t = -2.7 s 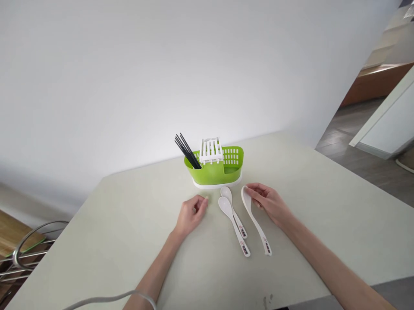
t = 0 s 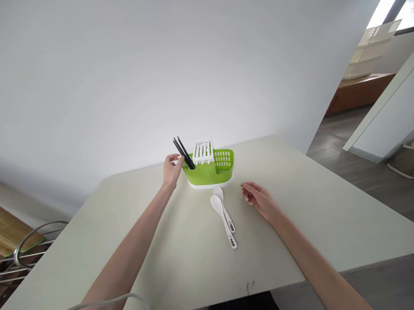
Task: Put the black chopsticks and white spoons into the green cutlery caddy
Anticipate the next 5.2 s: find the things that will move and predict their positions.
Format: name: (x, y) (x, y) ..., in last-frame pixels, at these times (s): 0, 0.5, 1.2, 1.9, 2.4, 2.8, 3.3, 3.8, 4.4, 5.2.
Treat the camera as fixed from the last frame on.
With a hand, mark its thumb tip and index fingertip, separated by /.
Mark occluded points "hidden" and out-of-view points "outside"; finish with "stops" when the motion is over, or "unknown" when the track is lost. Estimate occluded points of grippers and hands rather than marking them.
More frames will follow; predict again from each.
white plastic spoon: (184, 162) (190, 167) stops
white plastic spoon: (223, 219) (223, 219) (224, 219) (217, 224) (193, 218) (167, 180) (161, 157) (174, 158) (181, 164) (182, 165)
left hand: (184, 156)/(179, 156) (177, 166)/(175, 167) (220, 201)/(212, 192) (214, 206)/(212, 200) (195, 197)/(192, 193) (160, 168)/(155, 166) (147, 150)/(141, 149) (172, 151)/(164, 149) (182, 160)/(177, 162) (221, 194)/(213, 187)

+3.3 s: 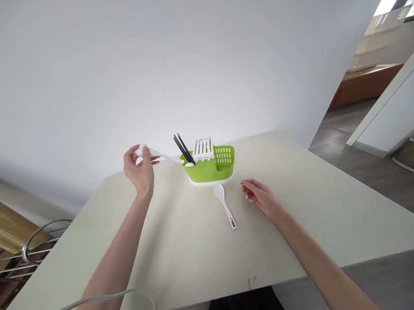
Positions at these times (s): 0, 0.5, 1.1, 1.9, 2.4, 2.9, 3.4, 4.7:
white plastic spoon: (160, 155) (173, 155) (181, 161) (182, 165) stops
white plastic spoon: (225, 205) (225, 205) (225, 205) (225, 205) (225, 205) (214, 208) (166, 154) (177, 158)
left hand: (146, 147)/(140, 147) (172, 148)/(163, 146) (181, 157)/(177, 159) (221, 190)/(213, 184) (226, 193)/(217, 189) (213, 184)/(210, 194) (147, 141)/(150, 145) (175, 152)/(177, 153)

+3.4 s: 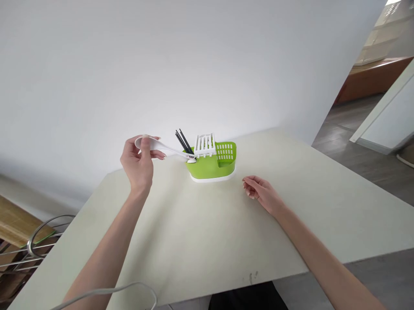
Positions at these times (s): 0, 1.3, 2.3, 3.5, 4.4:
green cutlery caddy: (210, 162) (210, 162) (210, 161) (217, 164) (225, 159)
white plastic spoon: (166, 149) (178, 154) (177, 161) stops
left hand: (147, 136)/(150, 141) (176, 148)/(178, 149) (194, 176)/(187, 163) (194, 195)/(203, 184) (182, 197)/(187, 197)
right hand: (245, 178)/(245, 184) (244, 177)/(245, 184) (244, 178)/(245, 184) (205, 203)/(195, 195) (210, 182)/(211, 173)

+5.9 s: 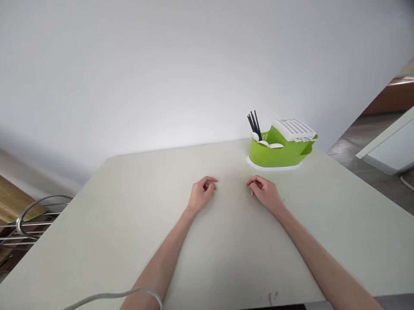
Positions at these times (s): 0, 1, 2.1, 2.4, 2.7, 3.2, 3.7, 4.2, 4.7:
right hand: (252, 185)/(248, 186) (250, 186)/(247, 188) (250, 187)/(246, 188) (250, 187)/(246, 189) (250, 188)/(246, 189) (250, 188)/(246, 190) (250, 187)/(246, 189) (251, 188)/(247, 190) (272, 180)/(278, 171)

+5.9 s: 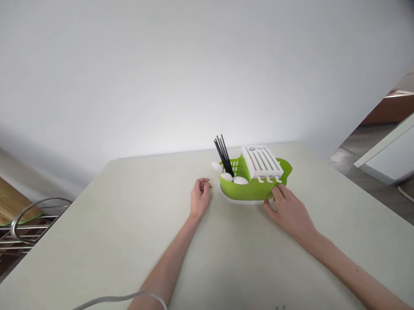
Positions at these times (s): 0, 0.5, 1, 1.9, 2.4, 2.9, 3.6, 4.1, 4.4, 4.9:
green cutlery caddy: (254, 178) (249, 189) (250, 190) stops
bunch of black chopsticks: (224, 156) (224, 156) (224, 156) (223, 166) (229, 167) (217, 145) (137, 160) (147, 182) (150, 186) (159, 190)
right hand: (267, 200)/(268, 198) (272, 218)/(266, 211) (292, 213)/(292, 194) (293, 203)/(289, 196) (291, 205)/(285, 200) stops

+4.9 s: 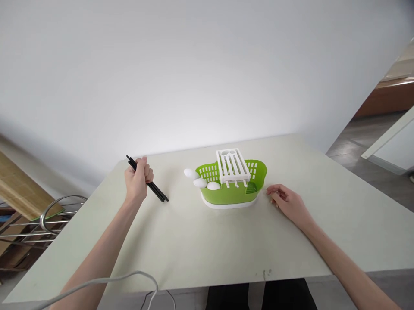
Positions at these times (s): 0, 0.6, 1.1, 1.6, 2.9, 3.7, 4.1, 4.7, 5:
bunch of black chopsticks: (148, 180) (155, 180) (155, 195) (147, 205) (146, 207) (139, 220) stops
white plastic spoon: (191, 174) (191, 174) (191, 174) (191, 174) (191, 174) (191, 174) (191, 174) (199, 169) (202, 169)
left hand: (151, 157)/(139, 172) (167, 175)/(161, 189) (162, 191)/(158, 195) (150, 208)/(147, 214) (148, 211)/(146, 203) (178, 206)/(168, 184) (220, 194)/(200, 163) (214, 181)/(213, 179) (215, 183)/(214, 176)

